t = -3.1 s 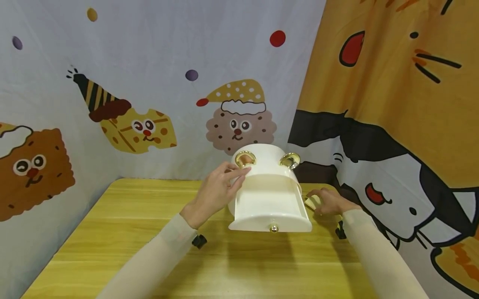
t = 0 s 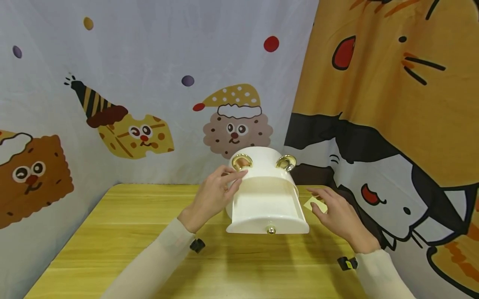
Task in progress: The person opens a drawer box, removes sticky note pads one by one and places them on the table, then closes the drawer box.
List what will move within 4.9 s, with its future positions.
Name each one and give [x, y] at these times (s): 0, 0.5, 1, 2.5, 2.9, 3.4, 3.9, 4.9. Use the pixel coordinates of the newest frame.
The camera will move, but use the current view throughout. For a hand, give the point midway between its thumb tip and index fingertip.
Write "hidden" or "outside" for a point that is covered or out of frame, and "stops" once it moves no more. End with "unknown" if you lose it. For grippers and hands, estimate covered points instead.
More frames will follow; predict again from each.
white arched drawer with gold knob: [267, 209] [267, 209] [267, 209] [267, 210] [267, 210] [267, 209] [266, 205] [266, 198]
right hand: [312, 199] [311, 199] [307, 202] [272, 237] [270, 237] [270, 235] [270, 227] [268, 217]

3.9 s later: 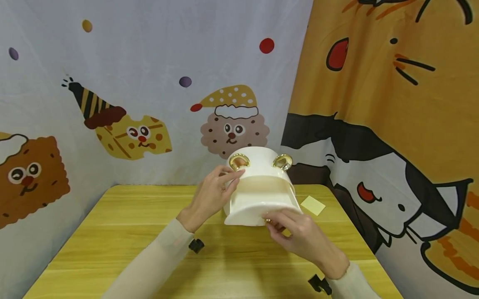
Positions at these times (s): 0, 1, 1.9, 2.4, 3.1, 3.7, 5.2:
white arched drawer with gold knob: [263, 203] [263, 197] [263, 190] [263, 188] stops
right hand: [267, 224] [265, 215] [264, 205] [264, 202] [262, 199] [262, 195] [260, 203]

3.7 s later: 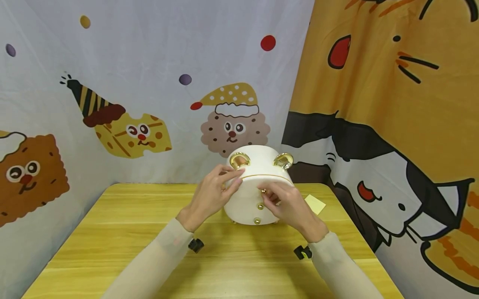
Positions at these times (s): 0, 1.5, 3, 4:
right hand: [262, 195] [260, 202] [260, 214] [262, 224]

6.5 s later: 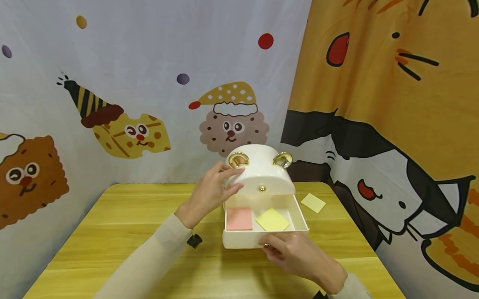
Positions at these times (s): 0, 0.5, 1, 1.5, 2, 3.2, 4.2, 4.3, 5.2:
right hand: [266, 250] [266, 254] [263, 258] [262, 252] [264, 233] [253, 208] [244, 214] [243, 215] [241, 223]

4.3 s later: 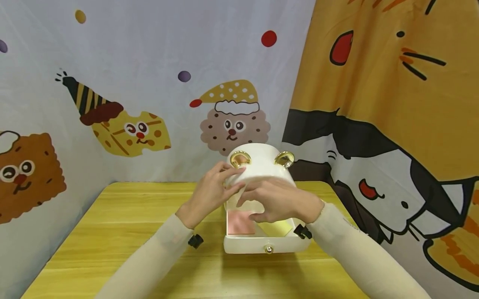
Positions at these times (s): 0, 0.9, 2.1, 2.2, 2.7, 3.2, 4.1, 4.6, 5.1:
right hand: [245, 215] [243, 223] [243, 226] [243, 225] [243, 227] stops

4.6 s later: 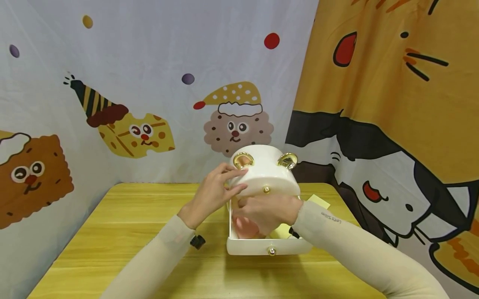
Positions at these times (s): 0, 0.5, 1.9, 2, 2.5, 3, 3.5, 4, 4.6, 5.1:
pink sticky note pad: [245, 226] [248, 223] [254, 214] [255, 213] [258, 209] [263, 206] [270, 200] [278, 196] [285, 191] [291, 189]
right hand: [248, 229] [249, 227] [252, 218] [253, 217] [255, 213] [259, 210] [267, 204] [276, 198] [283, 193] [290, 192]

